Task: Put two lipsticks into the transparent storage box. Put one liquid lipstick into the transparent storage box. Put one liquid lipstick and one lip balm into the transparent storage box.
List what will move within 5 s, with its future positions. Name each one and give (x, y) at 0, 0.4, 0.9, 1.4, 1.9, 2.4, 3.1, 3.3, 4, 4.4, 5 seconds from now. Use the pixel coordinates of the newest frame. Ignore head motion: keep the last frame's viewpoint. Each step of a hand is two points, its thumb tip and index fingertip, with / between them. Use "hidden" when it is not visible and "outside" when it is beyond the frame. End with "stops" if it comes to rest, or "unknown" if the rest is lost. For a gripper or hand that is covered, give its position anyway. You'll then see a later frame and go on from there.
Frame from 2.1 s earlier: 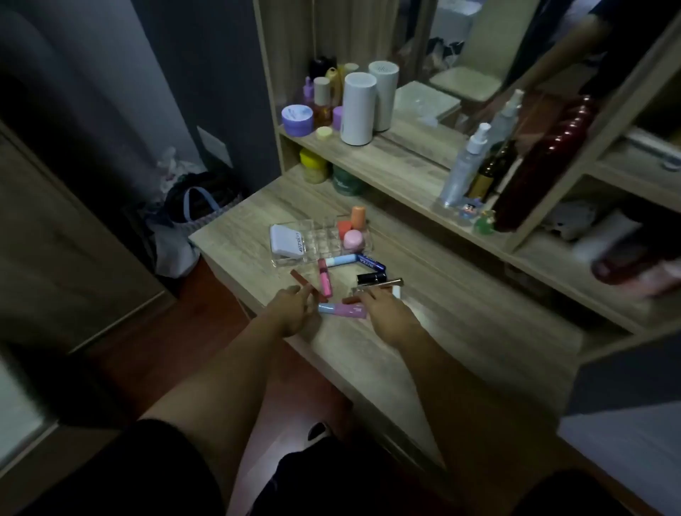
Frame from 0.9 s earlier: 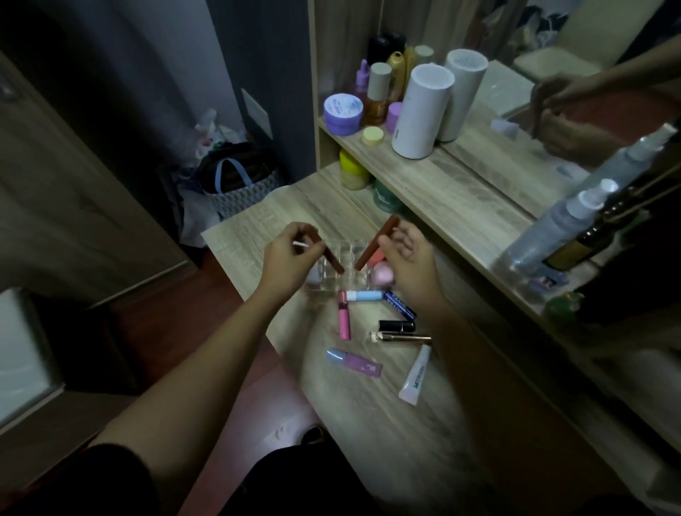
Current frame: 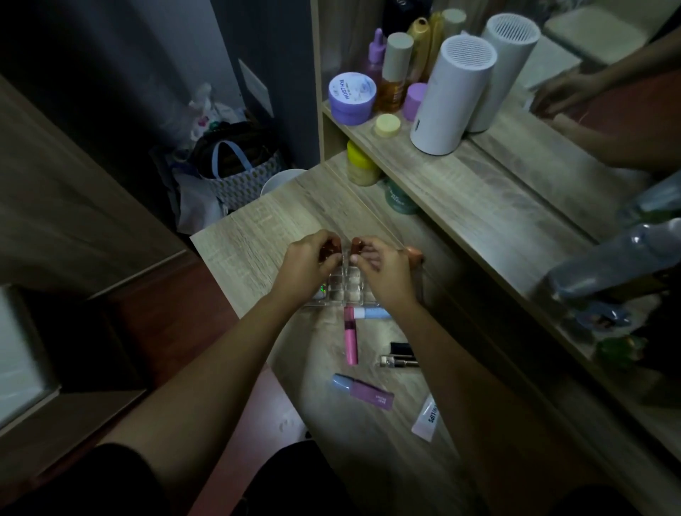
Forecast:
purple lip gloss with blue cap: (363, 390) (363, 390) (363, 390) (365, 395) (358, 391) (326, 281) (326, 279) (329, 267) (335, 278) stops
lip gloss with ornate silver cap: (402, 362) (402, 362) (402, 362) (401, 364) (402, 348) (393, 252) (376, 248) (372, 253) (375, 261) stops
pink liquid lipstick: (350, 335) (350, 335) (350, 335) (350, 335) (350, 335) (350, 335) (350, 335) (350, 335) (350, 335) (350, 324) (365, 389)
white squeeze tube: (427, 417) (427, 417) (427, 417) (427, 417) (427, 417) (427, 417) (427, 417) (427, 417) (427, 417) (431, 426) (403, 402)
left hand: (337, 257)/(336, 242) (339, 257)/(337, 239) (334, 275)/(330, 258) (353, 399)/(359, 375) (351, 397)/(347, 380) (323, 281)/(325, 267) (330, 282)/(330, 261) (336, 274)/(330, 259) (342, 299)/(335, 295) (365, 361)/(361, 348) (377, 420)/(359, 393)
right hand: (354, 258)/(356, 240) (357, 263)/(359, 240) (382, 275)/(384, 251) (408, 365)/(401, 350) (404, 350)/(399, 325) (389, 256)/(398, 231) (379, 258)/(381, 239) (374, 260)/(377, 242) (402, 294)/(403, 275) (446, 406)/(422, 390) (404, 408)/(411, 392)

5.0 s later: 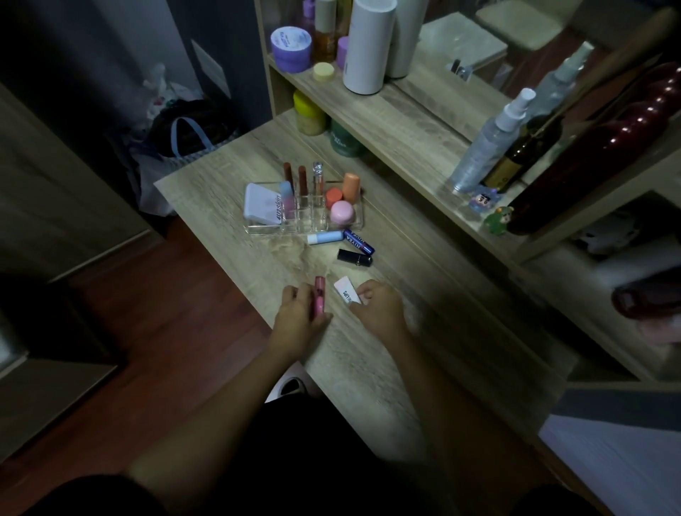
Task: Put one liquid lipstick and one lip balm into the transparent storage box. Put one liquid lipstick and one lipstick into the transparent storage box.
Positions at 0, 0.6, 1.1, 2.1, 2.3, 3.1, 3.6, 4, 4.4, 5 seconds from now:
pink liquid lipstick: (319, 296) (294, 245) (297, 180) (303, 187) stops
white squeeze tube: (348, 291) (329, 255) (331, 185) (318, 192) stops
light blue lip balm: (325, 237) (325, 237) (325, 237) (325, 237) (325, 237) (311, 245) (280, 200) (284, 203) stops
dark blue Nivea lip balm: (359, 243) (359, 243) (359, 243) (359, 243) (359, 243) (360, 236) (315, 199) (303, 205) stops
black lipstick: (354, 257) (354, 257) (354, 257) (354, 257) (354, 257) (354, 257) (354, 257) (354, 257) (354, 257) (344, 230)
left hand: (329, 313)/(314, 296) (300, 247)/(288, 236) (302, 182)/(299, 171) (300, 194)/(291, 180) (306, 217)/(305, 211) (313, 257)/(304, 251) (291, 212)/(282, 206) (288, 217)/(285, 212) (287, 223)/(282, 216) (318, 265)/(311, 242)
right hand: (351, 303)/(358, 293) (326, 256)/(335, 248) (334, 191)/(340, 179) (329, 204)/(331, 188) (356, 216)/(357, 203) (368, 249)/(366, 239) (310, 217)/(320, 202) (305, 226)/(307, 209) (311, 230)/(317, 212) (340, 238)/(345, 223)

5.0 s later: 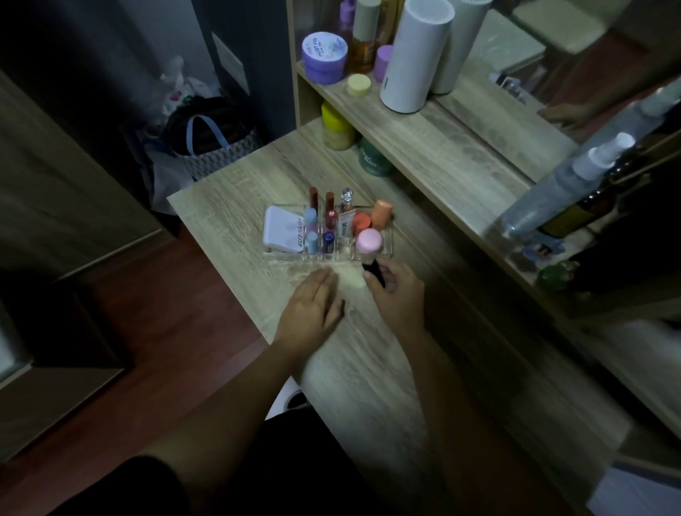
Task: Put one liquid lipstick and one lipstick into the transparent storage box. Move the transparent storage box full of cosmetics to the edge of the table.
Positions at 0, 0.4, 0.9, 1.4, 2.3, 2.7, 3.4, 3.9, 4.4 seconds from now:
black lipstick: (376, 272) (355, 229) (340, 232) outside stops
transparent storage box: (328, 232) (328, 232) (328, 232) (328, 232) (331, 240) (361, 272) (454, 363) (485, 369) (492, 361)
left hand: (341, 302)/(334, 274) (342, 309)/(338, 277) (340, 310)/(338, 280) (303, 285)/(294, 269) (299, 263)/(281, 223) (321, 288)/(314, 239) (401, 354)/(418, 306) (433, 355)/(453, 310) (438, 346)/(459, 302)
right hand: (368, 273)/(374, 257) (356, 242)/(364, 224) (347, 249)/(354, 231) (363, 258)/(369, 243) (357, 272)/(388, 237) (379, 310)/(425, 277) unknown

